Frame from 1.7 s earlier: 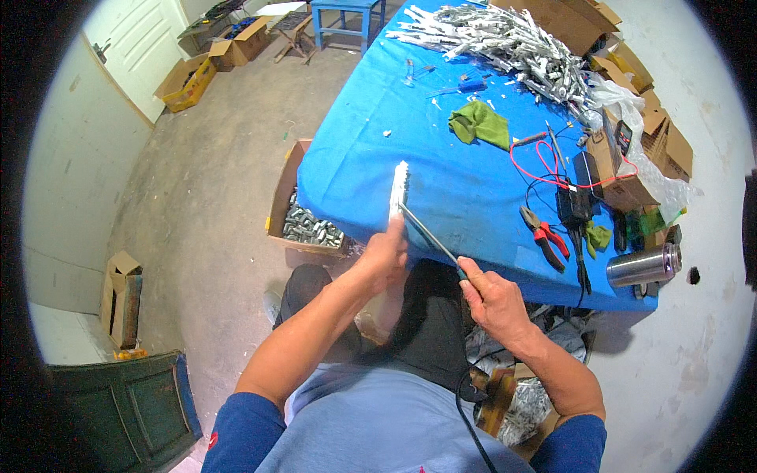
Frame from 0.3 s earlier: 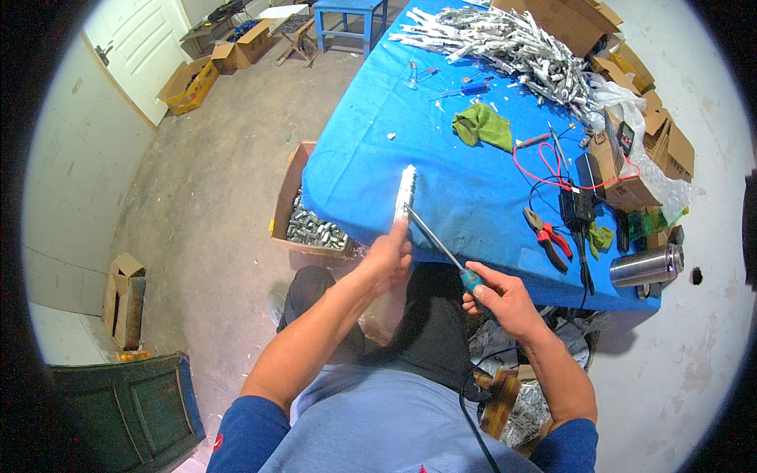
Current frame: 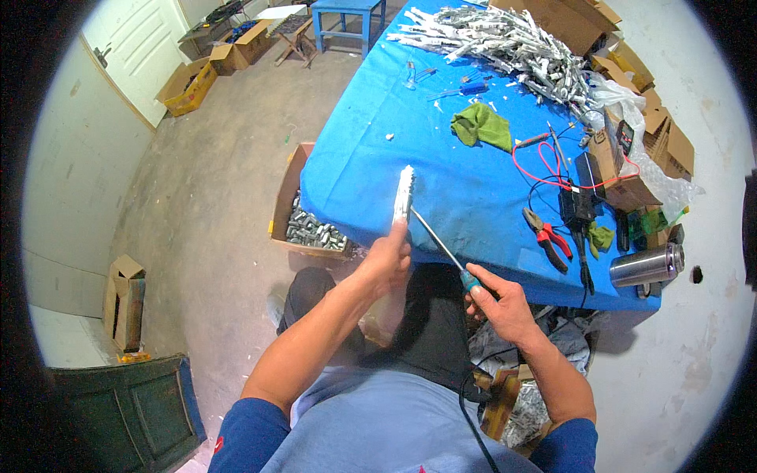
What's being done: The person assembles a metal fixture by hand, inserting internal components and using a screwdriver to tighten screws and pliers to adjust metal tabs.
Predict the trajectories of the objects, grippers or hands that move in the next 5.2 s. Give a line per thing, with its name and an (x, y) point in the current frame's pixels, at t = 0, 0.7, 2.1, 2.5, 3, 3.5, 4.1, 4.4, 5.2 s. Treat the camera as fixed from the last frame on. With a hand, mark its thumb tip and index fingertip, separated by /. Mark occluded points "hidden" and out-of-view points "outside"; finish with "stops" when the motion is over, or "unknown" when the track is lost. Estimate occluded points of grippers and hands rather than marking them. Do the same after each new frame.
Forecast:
long screwdriver with teal handle: (459, 266) (462, 260) (456, 262) (454, 264) (460, 271) (457, 263) (450, 266) (459, 256) (407, 200)
left hand: (401, 216)/(395, 253) (402, 216)/(396, 253) (402, 216)/(398, 252) (401, 216)/(400, 247) (402, 216)/(394, 251) (404, 216)/(397, 252) (405, 217)/(399, 253) (397, 216)/(402, 253) (390, 232)/(393, 254)
right hand: (476, 289)/(470, 267) (481, 283)/(473, 262) (469, 287)/(468, 264) (468, 289)/(468, 263) (477, 294)/(472, 272) (474, 284)/(468, 266) (465, 289)/(463, 265) (475, 276)/(469, 264) (399, 233)/(421, 224)

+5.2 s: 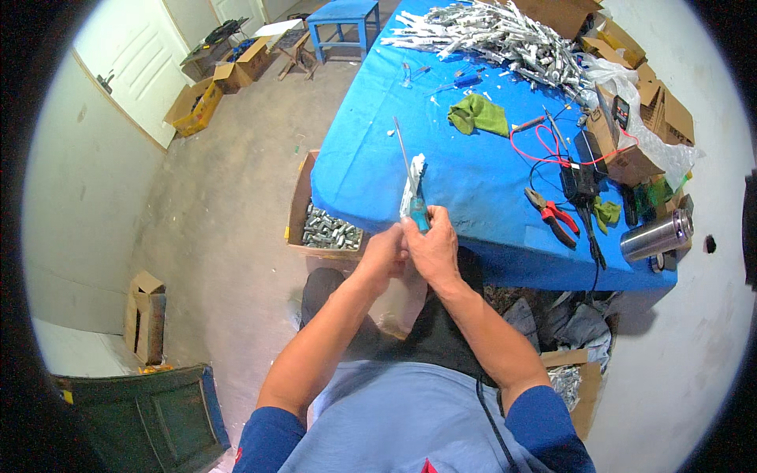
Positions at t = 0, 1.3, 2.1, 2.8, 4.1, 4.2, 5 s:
long white and silver metal fixture: (409, 194) (441, 191) stops
long screwdriver with teal handle: (413, 189) (466, 168) (465, 165) (507, 239) (509, 230) (509, 229) (510, 222)
left hand: (399, 221)/(403, 241) (411, 177)/(397, 193) (420, 190)/(402, 190) (424, 199)/(404, 198) stops
right hand: (407, 221)/(428, 212) (486, 196)/(483, 180) (481, 192)/(480, 179) (526, 264)/(522, 243) (531, 251)/(525, 235) (532, 248)/(526, 234) (534, 241)/(522, 224)

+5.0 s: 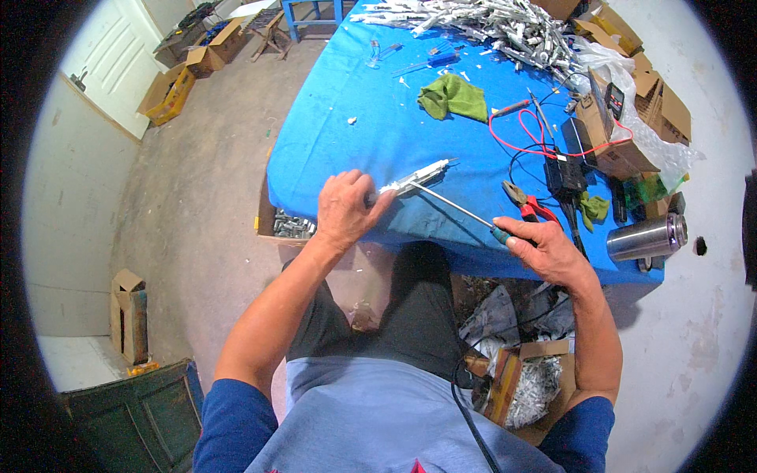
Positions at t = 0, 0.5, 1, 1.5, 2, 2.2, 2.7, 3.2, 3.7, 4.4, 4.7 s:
long white and silver metal fixture: (407, 182) (405, 179) (402, 174) (402, 174) (402, 174) (402, 174) (402, 173) (403, 172) (401, 168) (397, 166) (396, 164)
long screwdriver with teal handle: (485, 222) (480, 226) (477, 225) (481, 216) (482, 211) (481, 208) (481, 208) (483, 206) (481, 198) (479, 195) (475, 202)
right hand: (511, 244)/(498, 224) (503, 242)/(490, 227) (502, 246)/(491, 226) (504, 236)/(494, 219) (506, 228)/(495, 213) (508, 226)/(497, 212) (508, 224)/(497, 210) (511, 222)/(499, 208) (509, 214)/(496, 199) (504, 204)/(487, 199) (499, 214)/(485, 204)

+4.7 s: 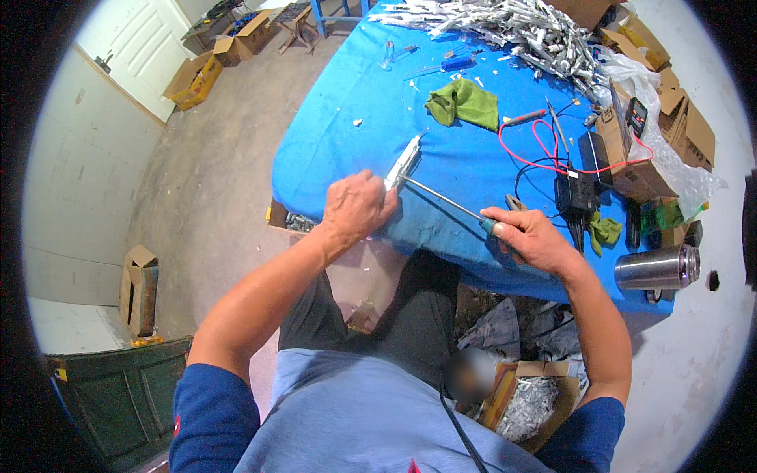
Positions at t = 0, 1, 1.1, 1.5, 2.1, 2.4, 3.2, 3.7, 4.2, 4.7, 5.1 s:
long white and silver metal fixture: (399, 169) (397, 165) (398, 166) (393, 172) (420, 262) (426, 281) (408, 338) (397, 345) (396, 350) (389, 352) (393, 347)
long screwdriver with teal handle: (474, 215) (471, 210) (471, 214) (502, 199) (456, 202) (463, 227) (449, 294) (423, 291) (432, 296) (423, 304) (434, 317)
left hand: (392, 193)/(372, 197) (393, 190)/(373, 196) (393, 189)/(373, 196) (386, 184)/(374, 203) (410, 288)/(393, 294) (410, 312)/(394, 313) (397, 356)/(396, 367) (397, 343)/(403, 355) (396, 350)/(404, 357) (392, 346)/(401, 359) (393, 355)/(391, 355)
right hand: (497, 230)/(485, 218) (495, 222)/(480, 215) (495, 222)/(480, 216) (499, 234)/(498, 225) (429, 244)/(447, 234) (435, 273)/(447, 257) (422, 338)/(432, 318) (407, 333)/(419, 327) (412, 342)/(421, 324) (402, 347)/(418, 328) (401, 355)/(415, 338)

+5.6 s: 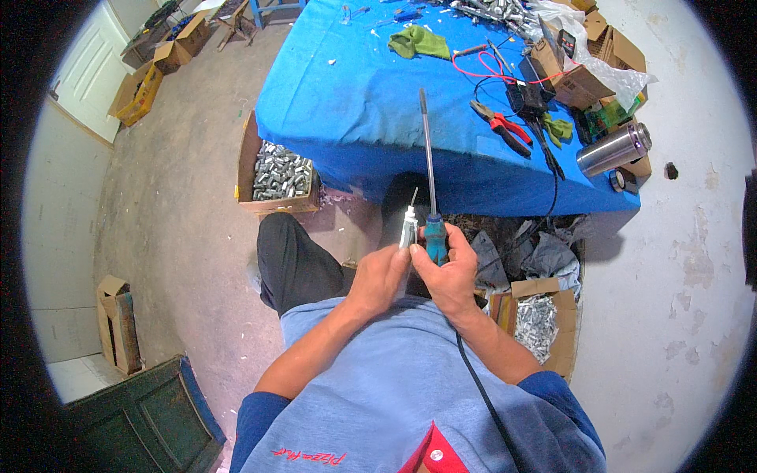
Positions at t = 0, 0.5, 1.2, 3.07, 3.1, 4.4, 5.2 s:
long white and silver metal fixture: (406, 246) (381, 246) (383, 243) (387, 246) (387, 245) (390, 247) (386, 257)
long screwdriver with teal handle: (433, 201) (417, 212) (402, 220) (410, 212) (409, 212) (406, 215) (439, 138)
left hand: (404, 251)/(404, 262) (371, 225)/(390, 251) (372, 225)/(393, 252) (390, 234)/(393, 251) (390, 233)/(394, 251) (395, 237)/(398, 251) (380, 235)/(383, 257)
right hand: (415, 249)/(424, 229) (403, 257)/(410, 247) (394, 266)/(399, 255) (405, 254)/(407, 244) (405, 254)/(407, 244) (405, 256)/(405, 243) (445, 174)/(457, 152)

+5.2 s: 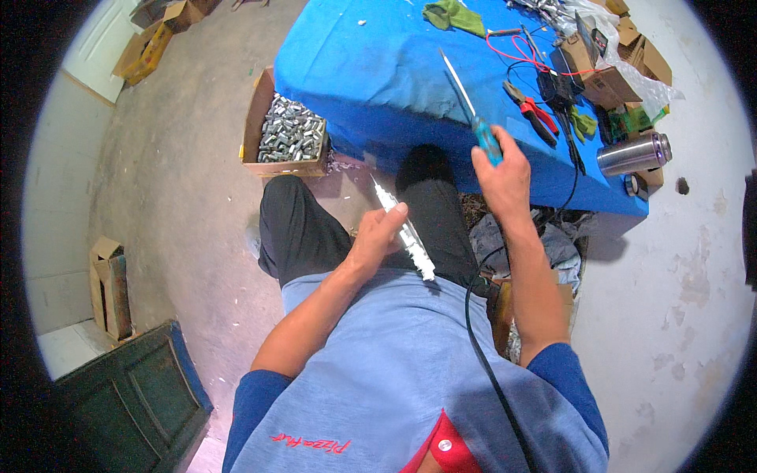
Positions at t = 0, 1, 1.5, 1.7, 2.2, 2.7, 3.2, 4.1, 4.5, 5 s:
long white and silver metal fixture: (405, 231) (408, 228) (433, 263) (432, 260) (422, 268) (411, 274) (417, 278) (417, 277) (425, 269) (430, 260)
long screwdriver with teal handle: (473, 114) (480, 70) stops
left hand: (401, 207)/(401, 230) (399, 208)/(390, 234) (425, 261)/(408, 258) (436, 274)/(413, 264) (425, 281)/(405, 270) (425, 285)/(409, 271) (424, 290)/(401, 277) (420, 290)/(401, 277) (428, 280)/(403, 272) (428, 272)/(409, 272)
right hand: (477, 151)/(490, 131) (420, 256)/(431, 258) (447, 278)/(459, 270) (447, 273)/(458, 266) (430, 280)/(448, 281) (415, 264)/(433, 283) (424, 263)/(433, 290) (429, 259)/(421, 288) (437, 242)/(432, 277) (453, 274)/(448, 255)

